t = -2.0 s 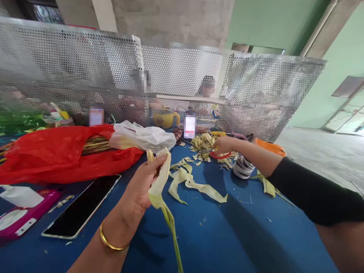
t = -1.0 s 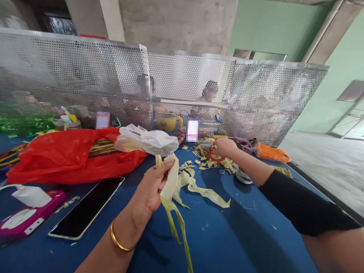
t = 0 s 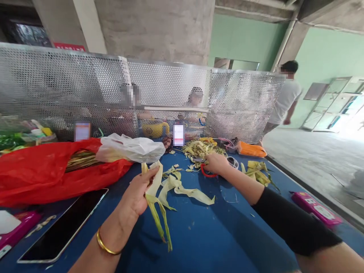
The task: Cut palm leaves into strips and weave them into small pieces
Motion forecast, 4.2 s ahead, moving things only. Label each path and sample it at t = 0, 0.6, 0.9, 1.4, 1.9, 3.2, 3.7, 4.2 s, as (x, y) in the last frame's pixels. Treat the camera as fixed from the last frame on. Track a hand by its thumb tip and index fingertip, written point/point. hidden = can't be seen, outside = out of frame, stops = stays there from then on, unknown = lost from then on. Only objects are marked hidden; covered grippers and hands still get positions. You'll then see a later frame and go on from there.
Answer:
bunch of pale palm leaf strips: (154, 188) (163, 194) (179, 198) (202, 196) (198, 202) (185, 187) (173, 183) (168, 182)
scissors with red and yellow handles: (207, 168) (209, 179) (207, 181) stops
left hand: (166, 167)/(159, 171) (169, 170)/(162, 177) (185, 172)/(176, 180) (199, 176)/(193, 182) (191, 178)/(187, 186) (182, 169)/(178, 179) unknown
right hand: (206, 167)/(207, 163) (207, 175)/(207, 169) (204, 174)/(205, 170) (195, 176)/(196, 180) (192, 180)/(195, 184) (197, 185)/(193, 188) (262, 248)/(250, 239) (243, 197)/(237, 197)

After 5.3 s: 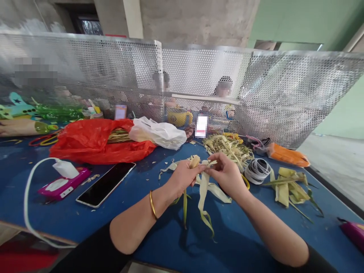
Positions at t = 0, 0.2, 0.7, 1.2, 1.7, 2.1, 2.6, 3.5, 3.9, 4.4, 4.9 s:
bunch of pale palm leaf strips: (203, 188) (202, 187) (204, 189) (207, 188) (188, 193) (191, 184) (190, 176) (188, 167) stops
scissors with red and yellow handles: (241, 180) (241, 180) (241, 180) (241, 180) (241, 180) (241, 180) (225, 176) (232, 167) (228, 175) stops
left hand: (208, 164)/(200, 173) (207, 164)/(199, 173) (211, 168)/(199, 178) (211, 169)/(204, 177) (209, 173)/(206, 183) (208, 168)/(203, 179) unknown
right hand: (206, 168)/(209, 161) (212, 164)/(211, 163) (208, 167)/(210, 168) (209, 166)/(212, 165) (206, 168)/(207, 166) (211, 161)/(210, 165) (233, 186)/(230, 176) (225, 165)/(222, 162) (219, 173)/(218, 167) (216, 175)/(215, 169) (217, 174)/(215, 174)

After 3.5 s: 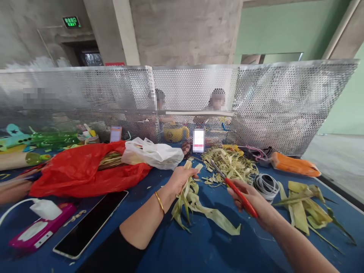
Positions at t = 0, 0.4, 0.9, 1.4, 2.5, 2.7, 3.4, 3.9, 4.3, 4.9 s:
bunch of pale palm leaf strips: (185, 191) (187, 190) (189, 193) (188, 192) (188, 235) (191, 237) (201, 234) (214, 242) (214, 244) (203, 246)
scissors with red and yellow handles: (234, 190) (231, 201) (228, 200) (229, 202) (226, 218) stops
left hand: (200, 170)/(196, 176) (201, 170)/(197, 175) (204, 174)/(200, 180) (205, 174)/(199, 179) (211, 204)/(204, 218) (214, 208)/(207, 223) (206, 200)/(212, 208) (218, 218)/(210, 230) (215, 220)/(207, 231) (220, 225)/(219, 236)
right hand: (225, 188)/(223, 182) (220, 198)/(219, 189) (217, 200)/(215, 191) (218, 199)/(216, 198) (215, 197)/(213, 197) (209, 208)/(211, 206) (222, 196)/(222, 203) (214, 204)/(213, 206) (214, 206)/(209, 193) (215, 202)/(211, 194)

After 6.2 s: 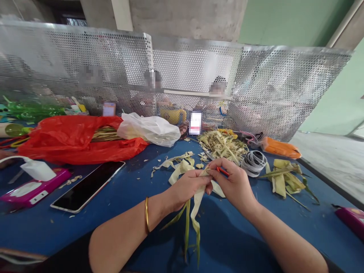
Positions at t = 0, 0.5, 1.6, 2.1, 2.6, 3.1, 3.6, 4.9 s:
bunch of pale palm leaf strips: (198, 199) (196, 196) (203, 193) (193, 201) (220, 167) (231, 181) (212, 205) (197, 201)
left hand: (214, 177)/(210, 192) (204, 167)/(210, 178) (211, 173)/(214, 187) (216, 176)/(212, 187) (216, 177)/(212, 189) (216, 178)/(225, 197) (222, 186)/(225, 196) (214, 175)/(209, 187)
right hand: (211, 169)/(210, 170) (213, 167)/(208, 158) (213, 168)/(211, 161) (206, 170)/(207, 170) (236, 146)/(237, 154) (239, 146)/(238, 154) (211, 163)/(209, 173) (210, 175)/(210, 173)

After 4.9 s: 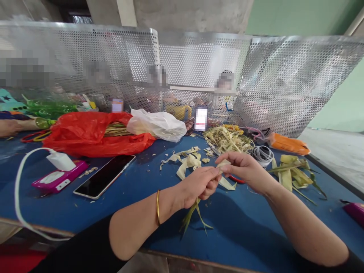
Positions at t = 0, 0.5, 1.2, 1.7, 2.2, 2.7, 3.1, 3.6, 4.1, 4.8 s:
bunch of pale palm leaf strips: (206, 191) (185, 166) (191, 169) (202, 169) (206, 163) (205, 156) (204, 157) (199, 157) (199, 153) (209, 159)
left hand: (222, 167)/(216, 179) (197, 143)/(193, 150) (199, 142)/(196, 152) (212, 149)/(208, 163) (213, 150)/(210, 165) (209, 146)/(207, 150) (207, 145)/(201, 164) (201, 145)/(193, 160) (193, 141)/(193, 152) (209, 162)/(200, 169)
right hand: (219, 167)/(218, 165) (216, 169)/(215, 164) (198, 137)/(193, 149) (205, 144)/(202, 153) (208, 145)/(199, 152) (207, 152)/(208, 164) (203, 155)/(206, 167) (204, 158)/(206, 165) (212, 159)/(211, 163) (210, 165)/(215, 170)

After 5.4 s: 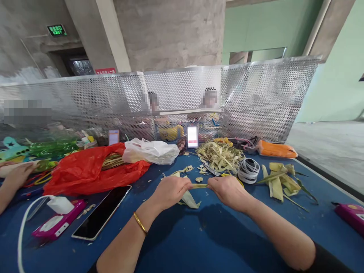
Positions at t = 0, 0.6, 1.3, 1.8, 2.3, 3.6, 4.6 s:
bunch of pale palm leaf strips: (199, 186) (206, 185) (202, 189) (202, 191) (196, 189) (189, 186) (191, 189)
grey and white coil of wire: (249, 171) (249, 171) (249, 171) (249, 171) (248, 170) (265, 190) (271, 182)
left hand: (192, 183)/(190, 189) (199, 187)/(198, 197) (199, 189)/(199, 197) (200, 193)/(201, 200) (194, 191)/(197, 198) (187, 188)/(189, 195) (189, 190)/(191, 197)
right hand: (209, 185)/(212, 190) (216, 179)/(220, 186) (208, 187)/(212, 192) (207, 190)/(209, 196) (241, 163)/(254, 162) (260, 190)/(254, 174) (246, 184)/(246, 190)

